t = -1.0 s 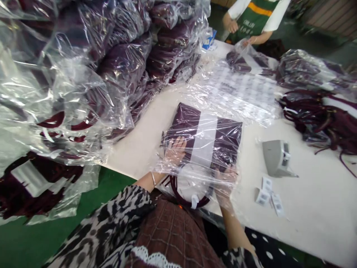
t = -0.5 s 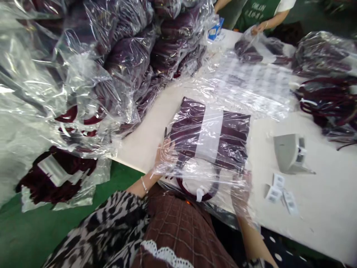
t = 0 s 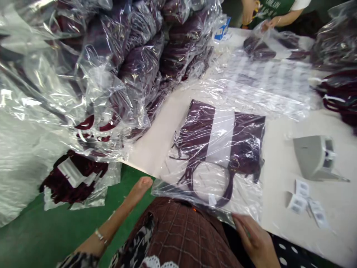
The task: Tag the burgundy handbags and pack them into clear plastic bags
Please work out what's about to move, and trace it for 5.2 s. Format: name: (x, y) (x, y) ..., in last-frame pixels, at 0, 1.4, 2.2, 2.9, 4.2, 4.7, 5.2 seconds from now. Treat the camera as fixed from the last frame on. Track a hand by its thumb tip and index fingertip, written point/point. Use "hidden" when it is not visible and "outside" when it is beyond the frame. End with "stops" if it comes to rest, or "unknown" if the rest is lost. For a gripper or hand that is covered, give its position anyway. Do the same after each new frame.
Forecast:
burgundy handbag with white paper band: (220, 143) (221, 140) (221, 138) (221, 136) (223, 139) (221, 139) (220, 141)
clear plastic bag: (216, 155) (218, 151) (218, 149) (218, 145) (222, 150) (219, 149) (219, 151)
left hand: (152, 181)/(151, 182) (188, 152)/(187, 150) (192, 146)/(190, 145) (210, 152)/(207, 152) (210, 153)/(206, 152) (209, 155)/(205, 152) (210, 155)/(209, 153)
right hand: (232, 229)/(226, 219) (214, 168)/(228, 146) (224, 153)/(224, 153) (231, 147)/(233, 145) unknown

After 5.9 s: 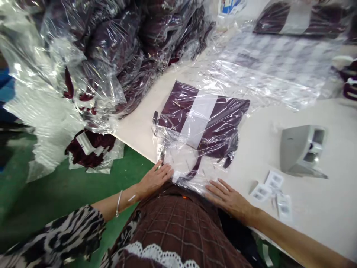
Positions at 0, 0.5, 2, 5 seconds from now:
burgundy handbag with white paper band: (200, 125) (196, 126) (190, 126) (198, 122)
clear plastic bag: (197, 134) (194, 131) (188, 130) (194, 129)
left hand: (165, 177)/(173, 172) (167, 173)/(168, 171) (168, 177)/(168, 172) (181, 137)/(180, 138)
right hand: (218, 198)/(205, 193) (197, 157)/(196, 161) (198, 162)/(195, 166) (315, 186)/(317, 190)

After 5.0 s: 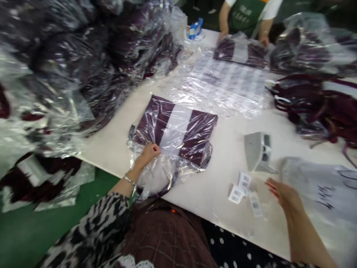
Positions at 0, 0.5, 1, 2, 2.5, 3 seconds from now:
right hand: (267, 179)/(269, 182) (160, 158)/(164, 160) (160, 156)/(162, 150) (270, 163)/(274, 166) (276, 166)/(278, 167) (254, 184)/(265, 185)

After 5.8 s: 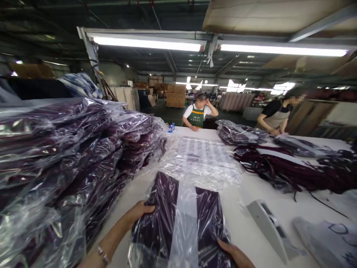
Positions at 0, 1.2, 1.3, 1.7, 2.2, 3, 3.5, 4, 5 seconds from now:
burgundy handbag with white paper band: (183, 226) (192, 252) (194, 247) (193, 248) (199, 245) (199, 242) (189, 237) (191, 223) (207, 220)
clear plastic bag: (182, 228) (190, 255) (190, 249) (189, 250) (195, 245) (196, 241) (186, 237) (190, 223) (205, 221)
left hand: (158, 208)/(158, 209) outside outside outside outside outside outside (223, 264)/(237, 261) (232, 264)/(241, 263)

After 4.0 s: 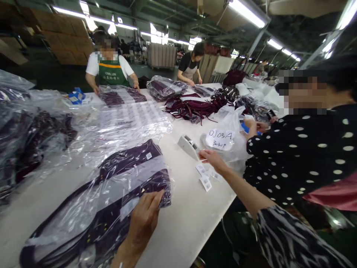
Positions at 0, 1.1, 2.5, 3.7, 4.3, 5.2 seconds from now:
burgundy handbag with white paper band: (114, 197) (137, 179) (128, 187) (106, 225) (105, 214) (100, 216)
clear plastic bag: (112, 199) (134, 182) (124, 191) (106, 222) (105, 212) (101, 214)
left hand: (155, 202)/(164, 191) (164, 194)/(169, 188) (166, 195)/(168, 189) (54, 260)/(40, 260) (138, 267)/(145, 249) outside/(144, 262)
right hand: (199, 153)/(198, 158) (206, 162)/(209, 165) (170, 195)/(176, 191) unknown

